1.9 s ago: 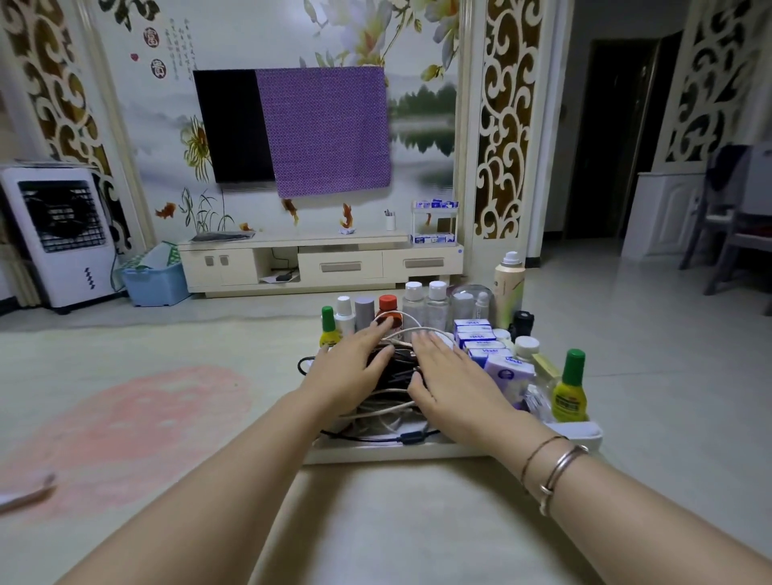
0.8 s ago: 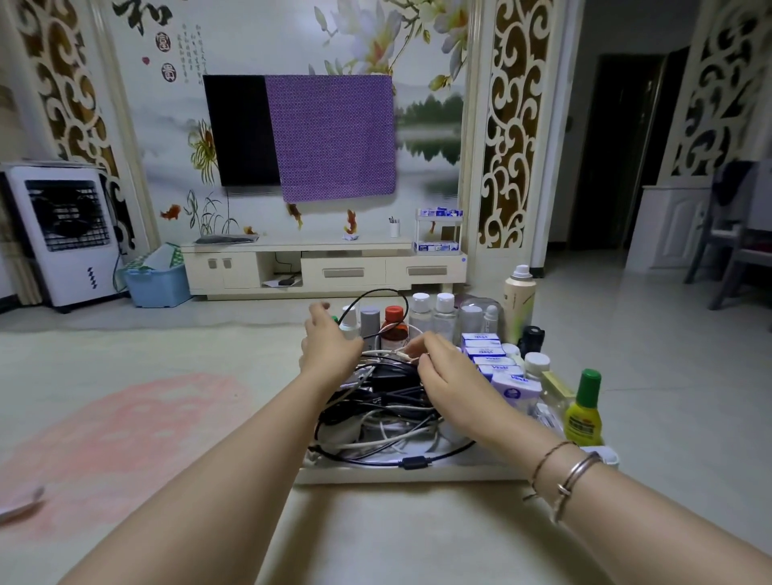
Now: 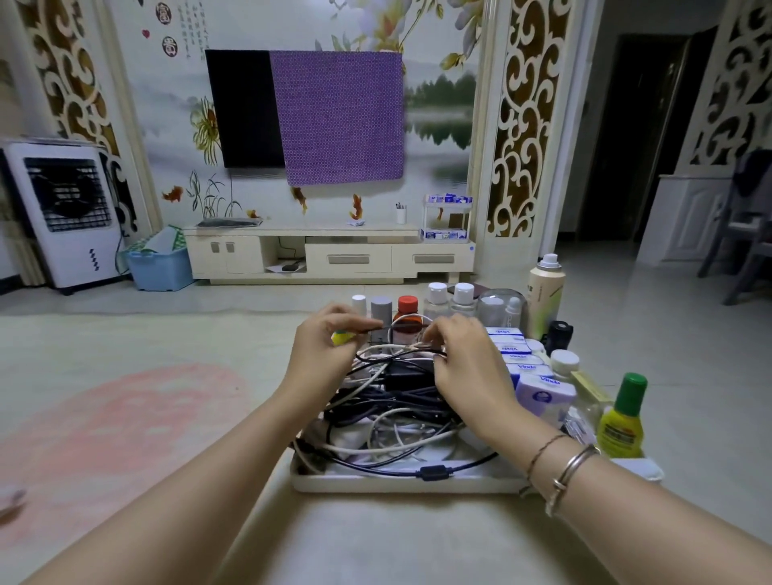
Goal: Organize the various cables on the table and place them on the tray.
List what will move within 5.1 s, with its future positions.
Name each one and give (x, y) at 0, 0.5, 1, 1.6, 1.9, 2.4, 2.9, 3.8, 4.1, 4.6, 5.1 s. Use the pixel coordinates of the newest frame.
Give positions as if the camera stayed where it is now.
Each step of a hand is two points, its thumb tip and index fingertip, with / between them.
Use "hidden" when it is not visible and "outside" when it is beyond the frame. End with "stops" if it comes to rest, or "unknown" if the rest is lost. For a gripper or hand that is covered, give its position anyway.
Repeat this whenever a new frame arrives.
bundle of black and white cables: (392, 400) (398, 394) (406, 398) (398, 410) (398, 408) (401, 407) (409, 403) (410, 400) stops
left hand: (369, 335)/(383, 321) (355, 366)/(375, 386) (380, 354)/(384, 360) (417, 370)/(396, 334) (417, 363)/(397, 334) (408, 308)/(417, 321) (407, 373)/(411, 353) (419, 361)/(415, 342) (396, 331)/(399, 333) (370, 366)/(385, 366) (371, 318)/(374, 294)
right hand: (445, 351)/(426, 333) (445, 339)/(432, 356) (442, 345)/(412, 315) (433, 366)/(443, 348) (444, 371)/(441, 365) (432, 332)/(427, 333) (441, 374)/(436, 374) (431, 369)/(437, 348) (439, 333)/(433, 326) (437, 343)/(430, 327) (459, 323)/(460, 313)

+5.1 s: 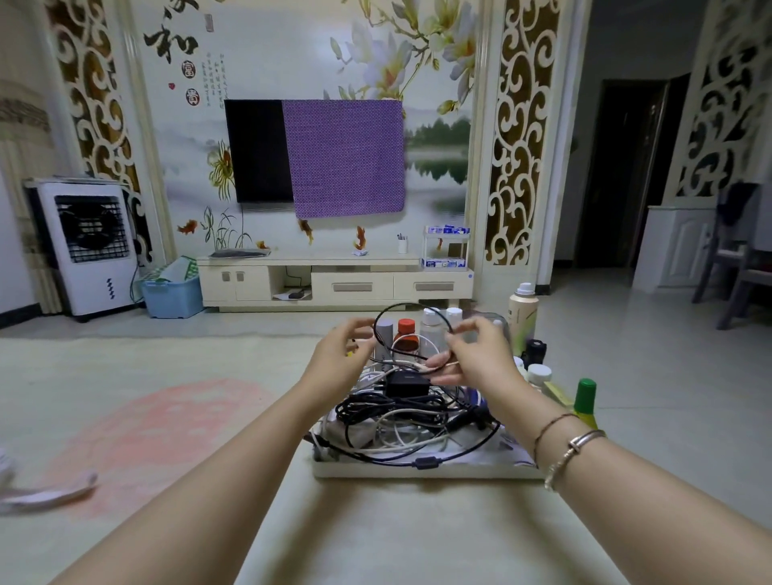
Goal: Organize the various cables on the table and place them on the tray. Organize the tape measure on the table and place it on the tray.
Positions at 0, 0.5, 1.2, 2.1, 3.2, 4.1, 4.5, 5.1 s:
bundle of black and white cables: (403, 398) (406, 410) (397, 406) (404, 408) (392, 382) stops
white soft tape measure with red numbers: (30, 495) (30, 495) (30, 495) (30, 495) outside (131, 481) (221, 486) (281, 485)
left hand: (375, 335)/(377, 316) (415, 335)/(412, 306) (373, 339)/(366, 365) (387, 324)/(391, 334) outside (312, 503)/(307, 482) (432, 475)/(431, 463) (442, 465)/(435, 456)
right hand: (445, 339)/(446, 331) (434, 364)/(414, 366) (445, 350)/(440, 339) (438, 334)/(440, 337) (26, 483)/(14, 480) (435, 462)/(434, 472) (432, 496)/(428, 452) (451, 466)/(449, 465)

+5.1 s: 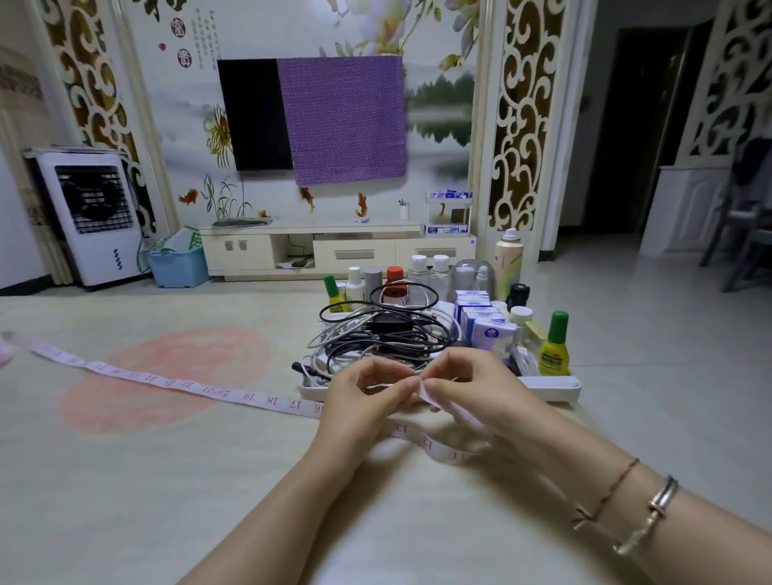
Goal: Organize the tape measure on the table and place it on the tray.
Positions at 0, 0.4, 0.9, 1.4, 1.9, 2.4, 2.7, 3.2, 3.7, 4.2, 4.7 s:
left hand: (417, 383)/(411, 376) (423, 386)/(415, 376) (424, 389)/(428, 380) (433, 390)/(425, 380) (416, 381)/(415, 370) (416, 380)/(417, 379) (414, 379)/(419, 378) (410, 370)/(414, 370) (414, 375)/(415, 369) (411, 369)/(418, 369) (417, 366)/(422, 371)
right hand: (425, 384)/(423, 383) (408, 385)/(417, 377) (419, 373)/(429, 374) (428, 379)/(432, 374) (417, 389)/(416, 375) (419, 380)/(416, 360) (422, 376)/(412, 369) (424, 370)/(415, 368) (425, 377)/(426, 376) (425, 377)/(418, 366) (425, 365)/(422, 366)

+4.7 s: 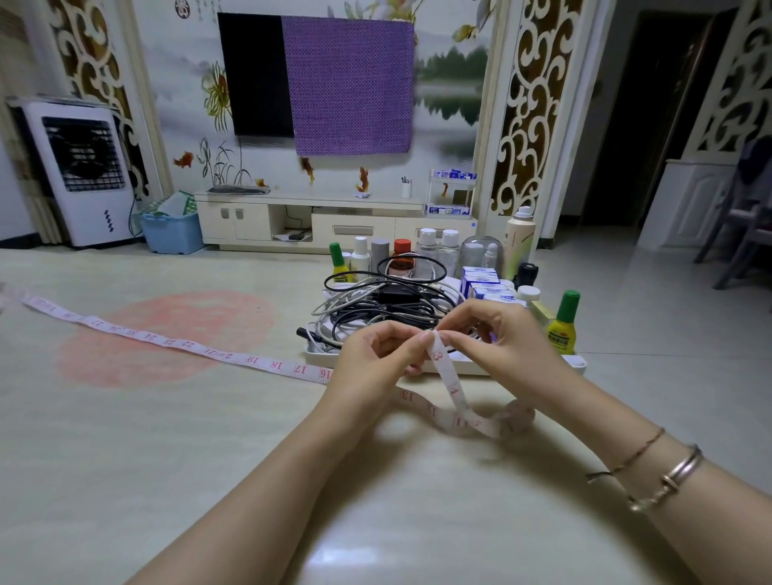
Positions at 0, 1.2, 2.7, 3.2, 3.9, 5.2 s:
left hand: (429, 335)/(433, 341) (437, 342)/(427, 341) (446, 363)/(442, 346) (455, 358)/(447, 338) (460, 356)/(453, 338) (462, 363)/(456, 341)
right hand: (437, 335)/(434, 335) (435, 339)/(431, 329) (435, 357)/(434, 366) (432, 349)/(434, 362) (439, 343)/(422, 352) (435, 349)/(436, 360)

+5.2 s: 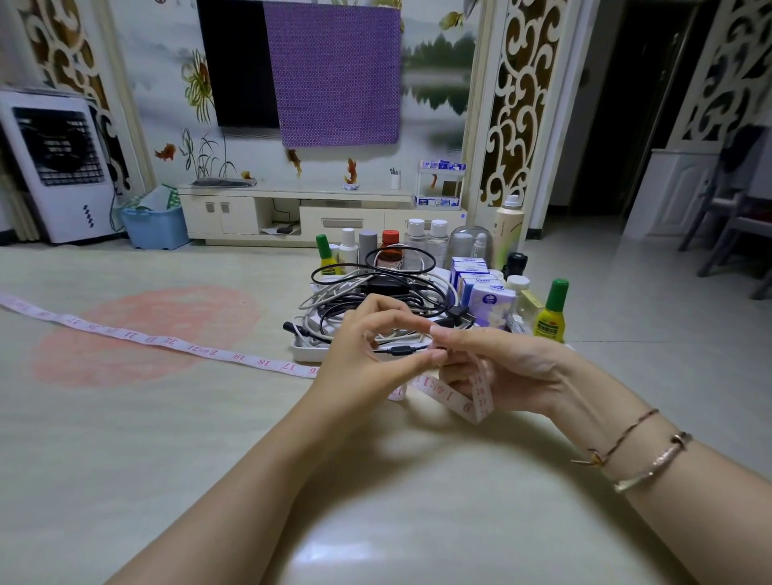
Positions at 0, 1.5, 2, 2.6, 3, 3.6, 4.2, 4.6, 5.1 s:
right hand: (424, 340)/(425, 352) (429, 337)/(407, 342) (425, 343)/(405, 350) (423, 339)/(400, 348) (423, 343)/(409, 354) (426, 339)/(401, 354) stops

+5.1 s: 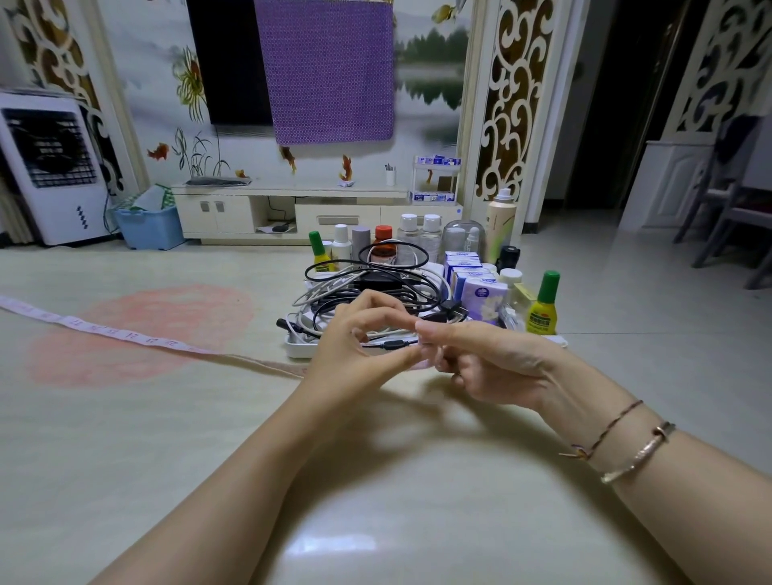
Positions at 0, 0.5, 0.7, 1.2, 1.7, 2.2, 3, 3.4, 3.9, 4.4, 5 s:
right hand: (412, 335)/(394, 348) (412, 340)/(405, 355) (416, 331)/(394, 343) (415, 341)/(394, 346) (418, 327)/(399, 340) (418, 331)/(404, 347) (415, 336)/(395, 345) (422, 330)/(395, 341) (419, 327)/(391, 336) (425, 323)/(413, 343) (412, 333)/(395, 347)

